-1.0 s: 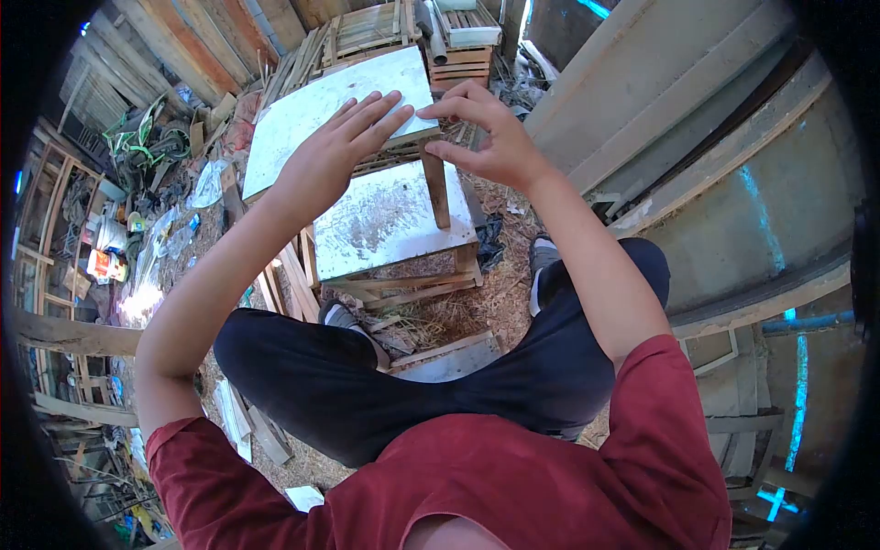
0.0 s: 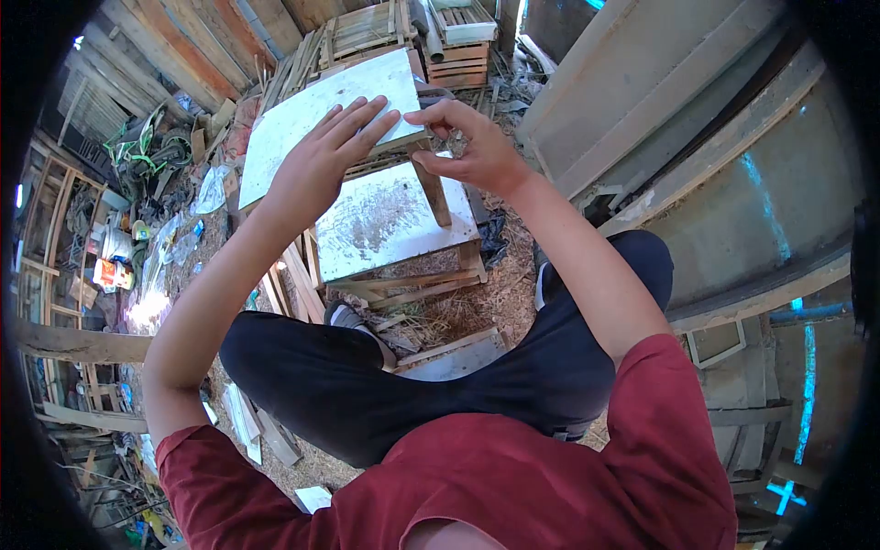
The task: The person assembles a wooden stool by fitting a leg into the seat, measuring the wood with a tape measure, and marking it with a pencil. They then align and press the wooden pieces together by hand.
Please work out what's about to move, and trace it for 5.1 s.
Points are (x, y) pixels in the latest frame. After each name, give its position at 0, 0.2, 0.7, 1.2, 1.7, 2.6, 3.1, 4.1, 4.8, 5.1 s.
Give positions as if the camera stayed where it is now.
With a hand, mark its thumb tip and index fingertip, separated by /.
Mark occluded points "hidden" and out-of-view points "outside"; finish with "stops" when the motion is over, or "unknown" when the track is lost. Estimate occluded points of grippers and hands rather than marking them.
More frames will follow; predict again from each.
wooden stool with white seat: (334, 131) (335, 130) (337, 130) (342, 128) (348, 123) (348, 119) (348, 126) (348, 121) (352, 112) (353, 109)
left hand: (348, 152)/(397, 112) (350, 151)/(397, 111) (352, 147)/(397, 109) (363, 149)/(399, 112) (381, 151)/(404, 118) (371, 158)/(403, 120) (369, 161)/(398, 125) (398, 164)/(404, 123) (378, 155)/(401, 115) (380, 151)/(403, 110)
right hand: (421, 159)/(410, 121) (421, 160)/(408, 119) (422, 161)/(409, 119) (419, 162)/(408, 121) (423, 156)/(411, 127) (422, 152)/(420, 113) (434, 159)/(411, 127) (420, 157)/(402, 120) (407, 154)/(412, 112) (403, 148)/(410, 124)

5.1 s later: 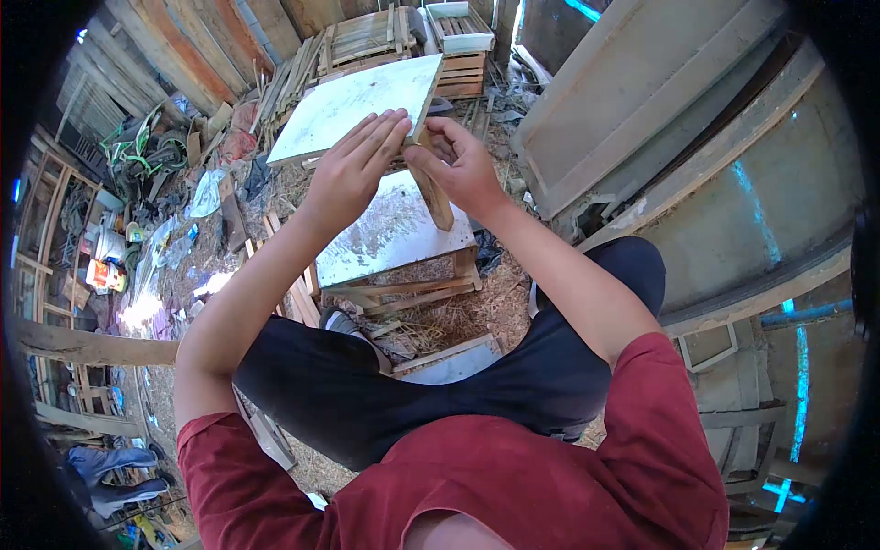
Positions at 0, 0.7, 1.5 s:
wooden stool with white seat: (360, 115) (374, 109) (379, 108)

